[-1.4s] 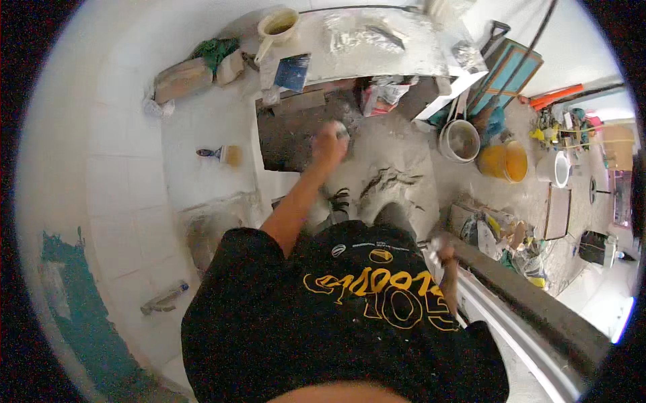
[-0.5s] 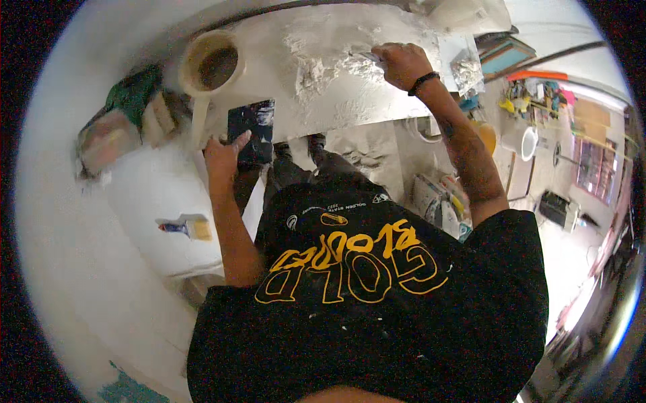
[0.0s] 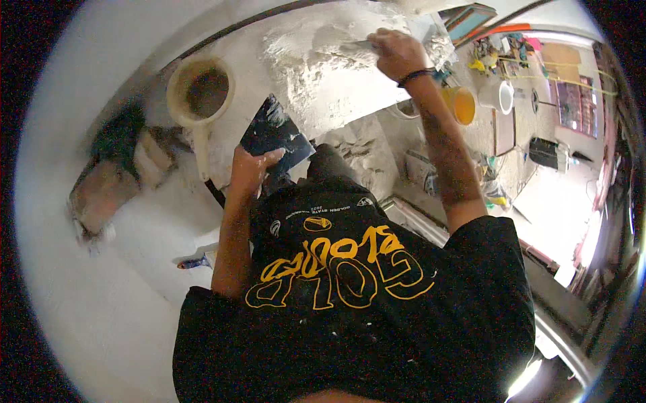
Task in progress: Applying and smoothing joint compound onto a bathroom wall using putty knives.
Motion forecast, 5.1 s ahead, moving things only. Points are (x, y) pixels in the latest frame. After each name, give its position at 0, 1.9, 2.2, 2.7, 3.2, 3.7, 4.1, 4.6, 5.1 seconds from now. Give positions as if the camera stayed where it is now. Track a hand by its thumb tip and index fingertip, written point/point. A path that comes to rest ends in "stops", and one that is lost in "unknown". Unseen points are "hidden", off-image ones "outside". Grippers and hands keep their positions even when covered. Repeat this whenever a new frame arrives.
blue steel putty scraper: (275, 136) (381, 24) (399, 14) (347, 13) (369, 36) (363, 18) (344, 26) (334, 50) (254, 161)
blue steel putty scraper: (359, 45) (390, 56) (382, 59) (377, 53) (344, 79) (348, 72) (369, 75) (386, 87) (307, 95)
left hand: (285, 150)/(272, 135) (383, 18)/(371, 19) (411, 8)/outside (350, 5)/(337, 4) (370, 29)/(366, 34) (364, 12)/(357, 14) (350, 33)/(336, 31) (324, 56)/(323, 50) (253, 177)/(248, 176)
right hand: (384, 49)/(371, 40) (459, 53)/(461, 46) (438, 57)/(439, 50) (443, 50)/(444, 40) (415, 89)/(410, 67) (422, 75)/(413, 56) (418, 89)/(413, 70) (415, 109)/(413, 92) (310, 117)/(302, 105)

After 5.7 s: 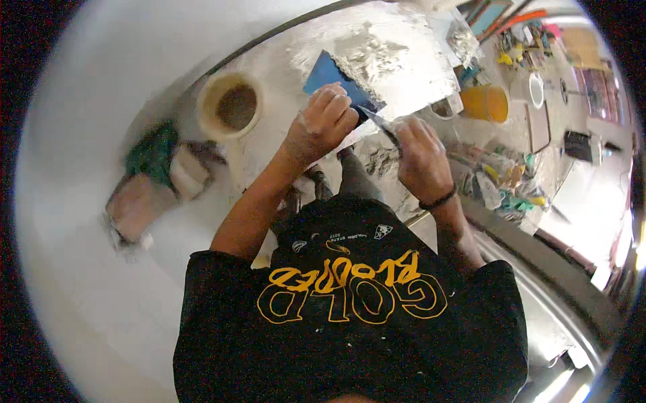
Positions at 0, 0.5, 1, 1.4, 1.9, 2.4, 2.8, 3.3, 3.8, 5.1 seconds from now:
blue steel putty scraper: (340, 89) (391, 57) (384, 77) (299, 153) (276, 172) (268, 171) stops
blue steel putty scraper: (383, 126) (447, 38) (435, 35) (400, 91) (330, 146) (326, 126) (359, 113) (362, 110) (351, 105) (343, 99)
cream plastic water dipper: (230, 107) (230, 107) (230, 107) (230, 107) (230, 107) (238, 105) (272, 71) (280, 50) (284, 50) (273, 54)
left hand: (347, 120)/(347, 116) (411, 62)/(412, 59) (402, 89)/(403, 84) (305, 172)/(305, 170) (259, 205)/(259, 200) (239, 147)/(247, 144) (283, 107)/(276, 109) (294, 91)/(281, 78) (296, 91)/(281, 76) (285, 96)/(271, 83)
right hand: (405, 143)/(395, 121) (456, 52)/(450, 38) (447, 47)/(439, 37) (412, 108)/(404, 92) (338, 158)/(331, 146) (341, 140)/(328, 128) (356, 134)/(347, 121) (359, 130)/(348, 117) (345, 122)/(338, 110) (339, 111)/(332, 101)

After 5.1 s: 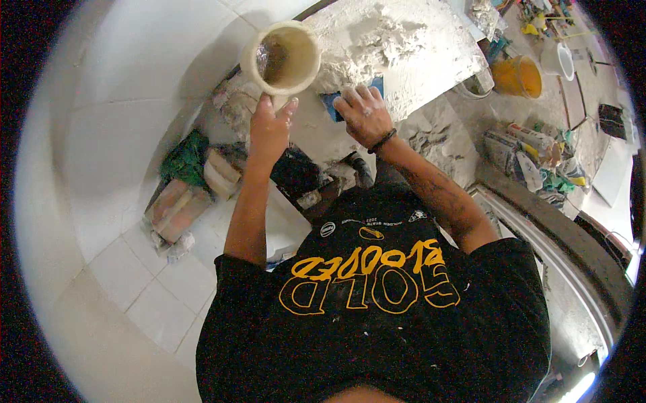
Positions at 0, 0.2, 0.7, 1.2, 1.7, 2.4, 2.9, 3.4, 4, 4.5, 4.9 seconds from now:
blue steel putty scraper: (351, 100) (340, 102) (328, 91) (332, 90) (360, 102) (374, 84) (356, 78) (314, 83) (308, 100) (303, 88) (299, 78)
cream plastic water dipper: (283, 59) (268, 70) (243, 112) (248, 109) (280, 64) (296, 46) (287, 52) (231, 114) (234, 112) (241, 109) (241, 109)
left hand: (293, 104)/(278, 92) (280, 111)/(275, 106) (252, 153)/(250, 155) (250, 157)/(251, 157) (273, 118)/(264, 108) (292, 92)/(279, 77) (292, 96)/(279, 84) (243, 151)/(243, 154) (238, 157)/(235, 160) (236, 187)/(236, 182) (280, 183)/(254, 181)
right hand: (350, 112)/(340, 104) (341, 112)/(331, 106) (335, 88)/(334, 79) (327, 86)/(337, 74) (358, 92)/(368, 82) (374, 72)/(385, 66) (360, 74)/(360, 66) (314, 89)/(318, 86) (324, 106)/(323, 102) (317, 99)/(323, 93) (304, 89)/(311, 81)

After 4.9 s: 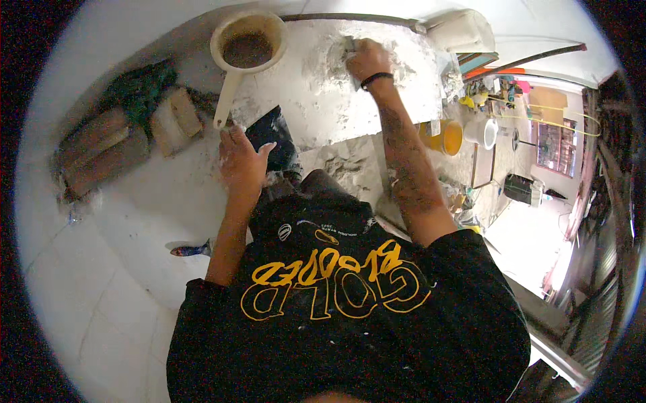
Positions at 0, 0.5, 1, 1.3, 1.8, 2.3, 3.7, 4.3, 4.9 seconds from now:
blue steel putty scraper: (350, 46) (354, 29) (345, 64) (381, 65) (359, 55) (385, 44) (424, 39) (427, 50) (384, 109)
cream plastic water dipper: (248, 43) (248, 43) (248, 43) (248, 43) (256, 52) (311, 32) (338, 28) (342, 29) (270, 54)
left hand: (267, 141)/(237, 128) (271, 139)/(250, 137) (275, 138)/(242, 141) (276, 143)/(246, 152) (262, 100)/(244, 79) (330, 77)/(309, 56) (359, 65)/(337, 48) (360, 69)/(336, 48) (286, 95)/(276, 97)
right hand: (350, 58)/(356, 55) (364, 33)/(348, 27) (363, 61)/(347, 61) (389, 73)/(374, 71) (379, 55)/(364, 51) (400, 44)/(386, 41) (434, 43)/(426, 37) (439, 56)/(432, 49) (394, 110)/(381, 106)

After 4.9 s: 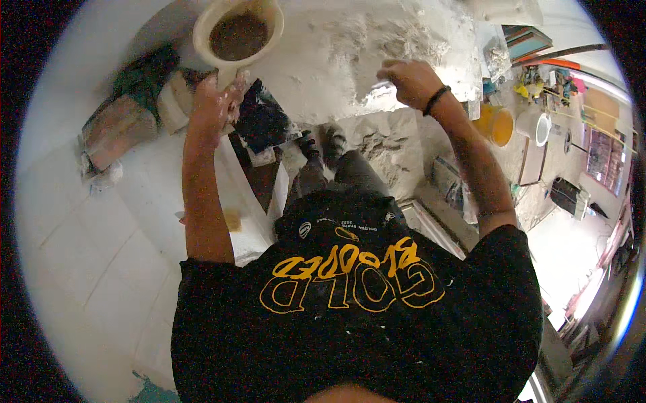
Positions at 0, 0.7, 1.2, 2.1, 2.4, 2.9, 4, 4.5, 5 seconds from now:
blue steel putty scraper: (385, 81) (329, 43) (344, 46) (352, 53) (333, 34) (309, 16) (313, 48) (337, 42) (346, 106)
cream plastic water dipper: (238, 33) (219, 52) (214, 39) (211, 43) stops
left hand: (240, 76)/(235, 79) (216, 101)/(216, 98) (213, 88)/(214, 86) (196, 106)/(202, 95) (182, 127)/(191, 113) (178, 133)/(186, 120) (204, 105)/(210, 103) (206, 110)/(211, 99) (216, 166)/(211, 157)
right hand: (398, 81)/(381, 77) (343, 44)/(342, 33) (350, 32)/(357, 26) (358, 33)/(367, 28) (338, 23)/(343, 21) (331, 22)/(323, 14) (337, 46)/(325, 41) (351, 40)/(336, 38) (347, 127)/(340, 113)

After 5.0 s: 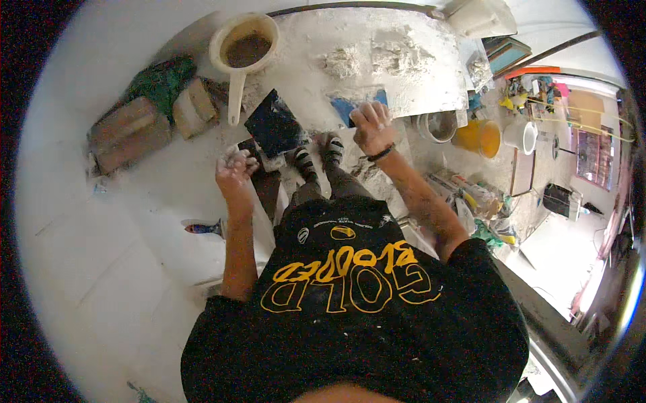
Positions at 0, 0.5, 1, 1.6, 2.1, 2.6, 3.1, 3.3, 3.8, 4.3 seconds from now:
blue steel putty scraper: (356, 107) (337, 60) (324, 80) (327, 70) (343, 45) (329, 68) (354, 51) (354, 39) (385, 76) hidden
left hand: (241, 154)/(235, 148) (259, 172)/(252, 169) (272, 173)/(264, 167) (280, 170)/(273, 165) (277, 165)/(270, 160) (280, 170)/(272, 164) (272, 166)/(263, 159) (272, 157)/(259, 149) (269, 154)/(256, 146) (267, 157)/(252, 149)
right hand: (357, 126)/(352, 112) (356, 68)/(349, 60) (346, 87)/(338, 82) (345, 79)/(340, 73) (352, 56)/(351, 54) (346, 73)/(345, 68) (357, 57)/(356, 54) (360, 50)/(361, 45) (387, 85)/(389, 77) (334, 54)/(343, 53)

